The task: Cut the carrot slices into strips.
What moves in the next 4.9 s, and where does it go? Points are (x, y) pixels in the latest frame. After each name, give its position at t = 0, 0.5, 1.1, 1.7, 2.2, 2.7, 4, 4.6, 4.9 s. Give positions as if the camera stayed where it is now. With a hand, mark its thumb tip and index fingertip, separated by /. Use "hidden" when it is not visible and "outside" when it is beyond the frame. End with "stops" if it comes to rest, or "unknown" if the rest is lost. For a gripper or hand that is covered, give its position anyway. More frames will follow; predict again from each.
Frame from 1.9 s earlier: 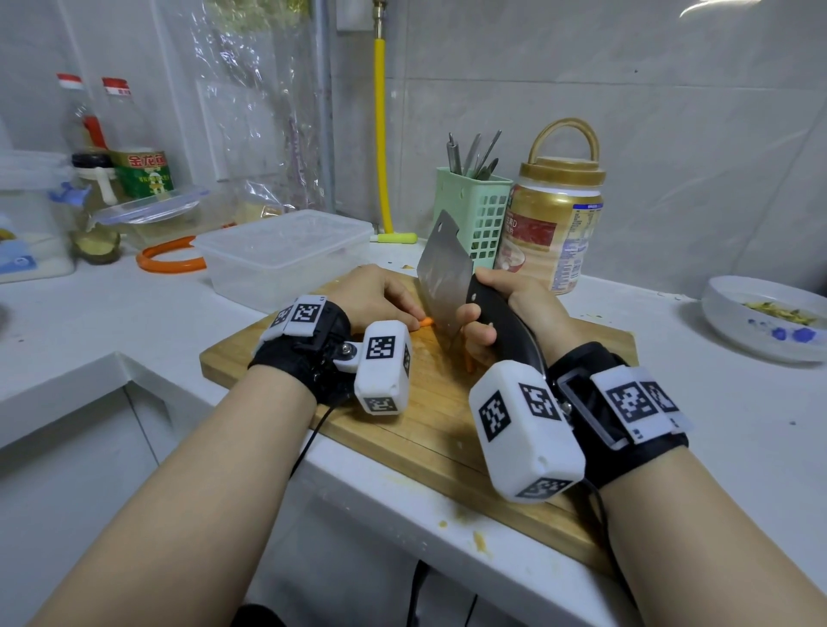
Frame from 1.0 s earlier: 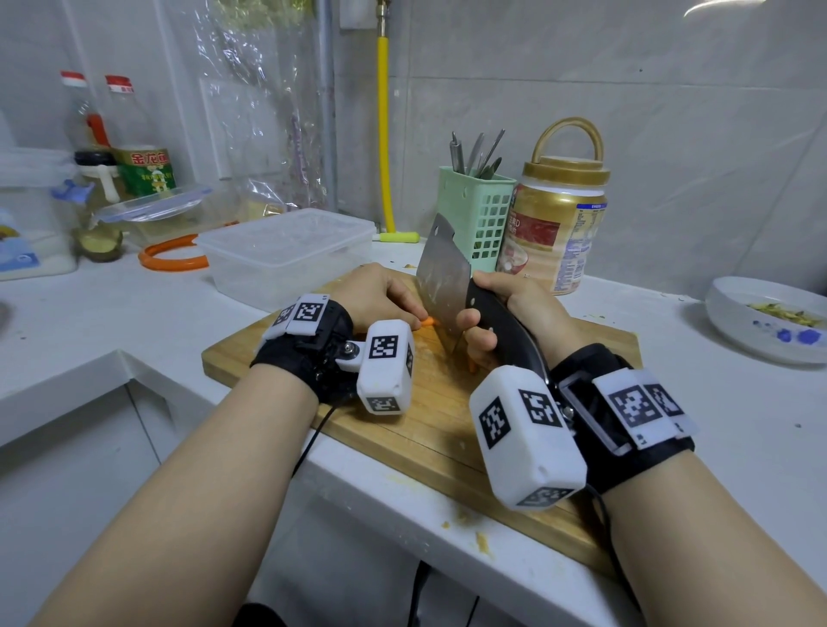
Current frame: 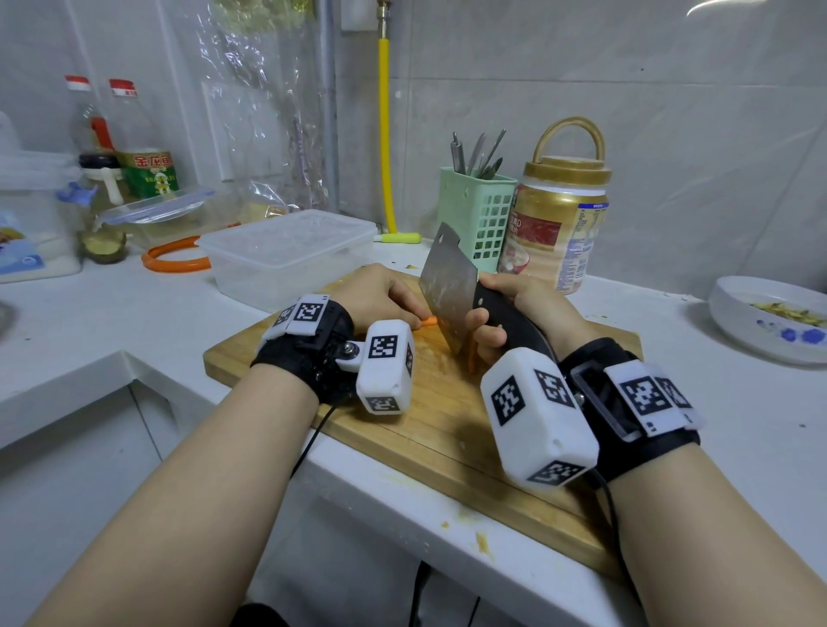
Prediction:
right hand: (470, 280)/(468, 298) (464, 277)/(458, 296) (455, 279)/(450, 295) (458, 278)/(458, 297) (473, 278)/(473, 296) (467, 276)/(466, 296) (458, 281)/(455, 299) (468, 276)/(470, 298) (461, 280)/(456, 300)

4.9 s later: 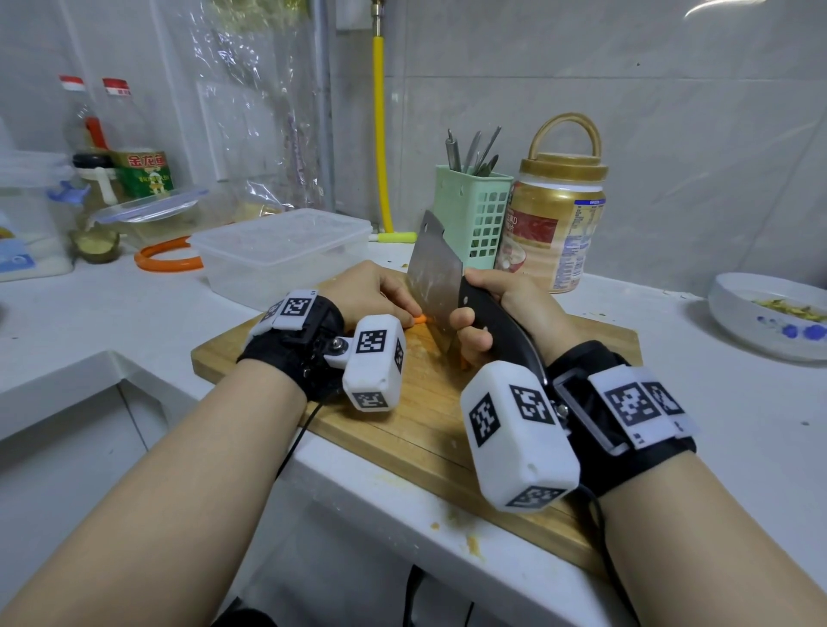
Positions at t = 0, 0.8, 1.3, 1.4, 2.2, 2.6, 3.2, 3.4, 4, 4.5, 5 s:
right hand: (454, 275)/(450, 296) (456, 275)/(457, 296) (466, 270)/(468, 292) (464, 270)/(467, 292) (458, 275)/(453, 295) (437, 272)/(436, 292) (456, 274)/(456, 295) (456, 270)/(453, 290) (453, 273)/(448, 292) (448, 273)/(442, 291) (445, 275)/(444, 292)

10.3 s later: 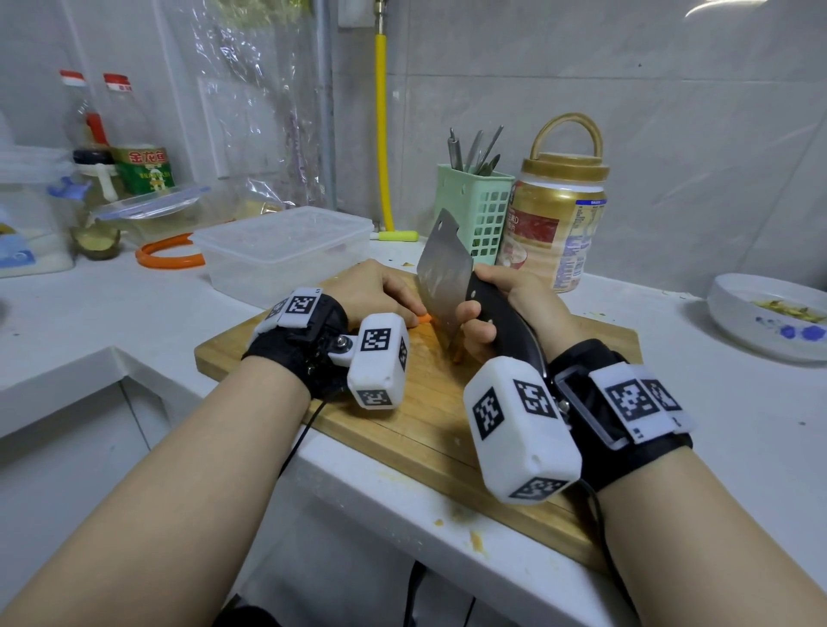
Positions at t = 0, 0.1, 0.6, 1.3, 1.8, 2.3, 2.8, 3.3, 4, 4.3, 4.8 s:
steel cleaver with black handle: (455, 279) (462, 273) (448, 279) (439, 280) (453, 286) (453, 280) (445, 281) (438, 283) (455, 288) (454, 279) (447, 276)
right hand: (465, 270)/(463, 287) (469, 266)/(465, 283) (458, 273)/(452, 292) (447, 271)/(441, 291) (463, 277)/(460, 293) (464, 272)/(461, 294) (454, 275)/(449, 296) (447, 275)/(441, 294) (468, 276)/(469, 298) (467, 269)/(467, 294) (457, 269)/(454, 290)

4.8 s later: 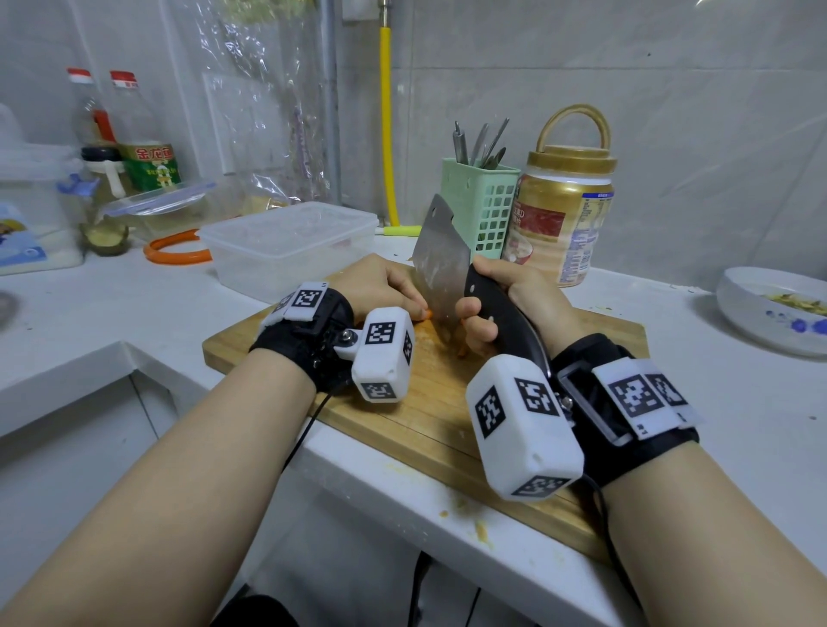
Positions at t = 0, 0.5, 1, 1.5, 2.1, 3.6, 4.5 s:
steel cleaver with black handle: (452, 269) (442, 272) (440, 274) (466, 279) (452, 266) (465, 279) (450, 274)
right hand: (462, 262)/(459, 283) (448, 267)/(444, 286) (447, 267)/(440, 284) (476, 266)/(476, 287) (461, 260)/(455, 277) (475, 267)/(473, 285) (464, 264)/(465, 285)

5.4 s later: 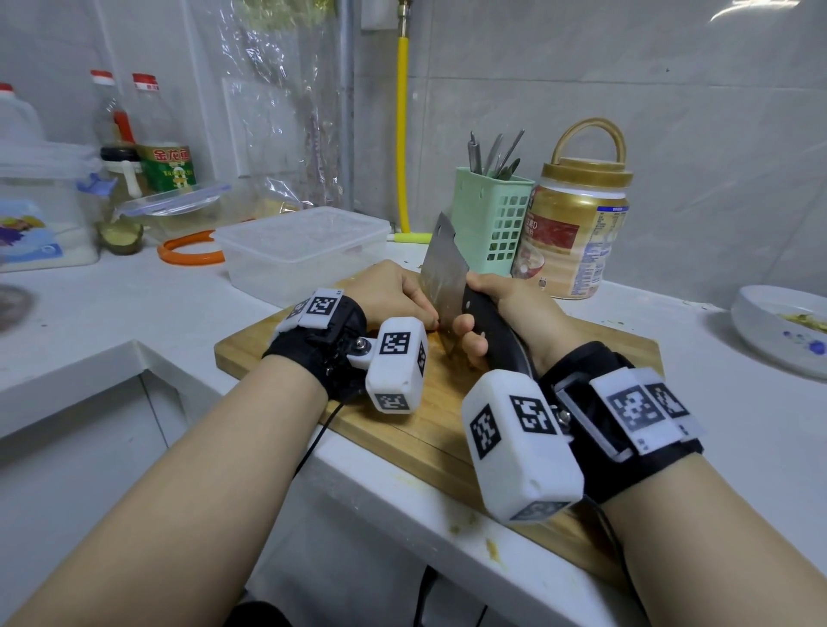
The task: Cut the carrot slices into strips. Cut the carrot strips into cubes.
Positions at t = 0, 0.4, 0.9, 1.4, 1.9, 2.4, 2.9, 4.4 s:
steel cleaver with black handle: (452, 284) (457, 286) (476, 283) (507, 272) (541, 263) (545, 261) (536, 254) (500, 284)
thin curved carrot strip: hidden hidden hidden (478, 349) (478, 349) (481, 332) (450, 289) (446, 326)
left hand: (435, 327)/(437, 324) (435, 326)/(437, 324) (433, 326)/(432, 318) (448, 324)/(444, 312) (478, 332)/(472, 318) (490, 345)/(464, 335) (438, 313)/(414, 301) (431, 335)/(432, 319)
right hand: (460, 279)/(454, 294) (468, 281)/(464, 300) (487, 273)/(485, 291) (523, 262)/(514, 281) (555, 256)/(548, 275) (553, 254)/(547, 276) (546, 248)/(530, 264) (512, 277)/(504, 294)

